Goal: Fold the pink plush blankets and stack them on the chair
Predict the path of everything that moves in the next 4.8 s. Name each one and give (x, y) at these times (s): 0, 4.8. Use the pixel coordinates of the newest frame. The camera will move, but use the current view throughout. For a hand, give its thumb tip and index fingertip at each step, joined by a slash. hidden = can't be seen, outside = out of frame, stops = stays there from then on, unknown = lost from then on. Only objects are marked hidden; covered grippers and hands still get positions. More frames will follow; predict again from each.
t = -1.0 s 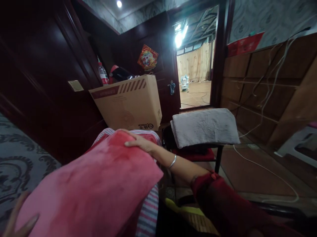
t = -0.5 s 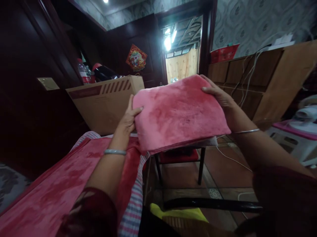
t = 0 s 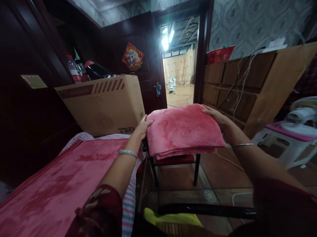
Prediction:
right hand: (200, 110)/(195, 106) outside/(71, 227)

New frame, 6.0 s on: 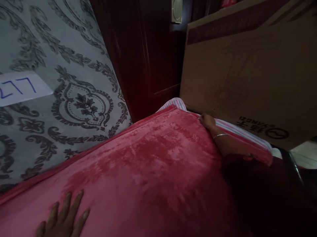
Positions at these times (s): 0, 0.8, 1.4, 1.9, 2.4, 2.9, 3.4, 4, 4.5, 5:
pink plush blanket: (134, 184) (134, 184) (134, 184) (134, 184) (134, 184) (134, 184) outside outside outside outside
left hand: (88, 219)/(82, 192) (78, 221)/(77, 200) outside outside outside unknown
right hand: (198, 118)/(200, 119) (181, 142)/(180, 134) (78, 236)/(77, 228) outside/(82, 235) outside/(85, 232) outside/(83, 226) outside/(76, 226) outside outside outside

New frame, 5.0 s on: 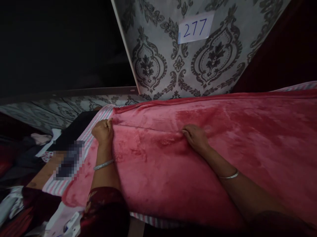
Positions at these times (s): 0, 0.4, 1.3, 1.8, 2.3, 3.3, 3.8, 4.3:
pink plush blanket: (208, 151) (207, 150) (203, 151) (202, 152) (202, 150) (207, 149) (206, 154) (207, 157)
left hand: (109, 119)/(107, 128) (110, 120)/(110, 128) (107, 137)/(107, 139) (111, 138)/(112, 141) (112, 134)/(110, 133) (133, 136)/(132, 132) (117, 120)/(116, 119) (114, 112)/(112, 113)
right hand: (182, 130)/(181, 133) (181, 132)/(182, 136) (181, 135)/(186, 139) (181, 135)/(185, 139) (181, 135)/(185, 139) (181, 133)/(185, 138) (203, 125)/(198, 123) (219, 135)/(217, 126)

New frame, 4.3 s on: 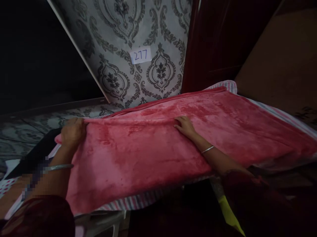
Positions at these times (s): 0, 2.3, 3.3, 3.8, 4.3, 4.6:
pink plush blanket: (173, 145) (180, 125) (166, 134) (157, 136) (154, 135) (155, 131)
left hand: (86, 121)/(85, 123) (85, 97)/(66, 91) (100, 122)/(100, 124) (95, 127)/(93, 128) (91, 126)/(92, 122) (94, 129)/(93, 129)

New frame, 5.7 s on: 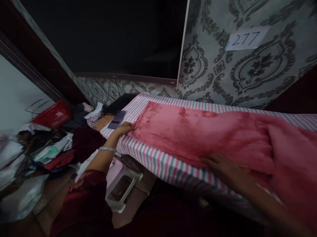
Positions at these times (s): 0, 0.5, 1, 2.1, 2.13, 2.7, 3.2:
pink plush blanket: (228, 142) (221, 136) (184, 133) (170, 127) (170, 127) (179, 131) (193, 133)
left hand: (138, 126)/(132, 128) (137, 131)/(134, 134) (136, 133)/(133, 137) (131, 129)/(130, 134) (131, 128)/(130, 133) (131, 130)/(129, 129) (130, 129)/(129, 128)
right hand: (214, 162)/(200, 158) (183, 130)/(180, 131) (155, 106)/(155, 103) (156, 98)/(158, 100) (155, 97)/(158, 99) (166, 103)/(170, 106) (179, 107)/(179, 106)

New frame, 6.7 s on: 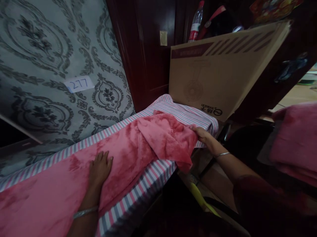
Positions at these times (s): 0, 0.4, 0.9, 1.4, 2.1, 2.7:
pink plush blanket: (116, 161) (115, 161) (92, 177) (102, 168) (103, 169) (92, 176)
left hand: (109, 157)/(107, 152) (110, 155)/(110, 152) (136, 149)/(137, 143) (145, 147)/(148, 145) (135, 143)/(137, 139) (120, 166)/(122, 166)
right hand: (187, 125)/(187, 127) (163, 105)/(166, 109) (135, 177)/(128, 179) (174, 142)/(169, 137) (174, 144)/(171, 140) (170, 122)/(168, 122)

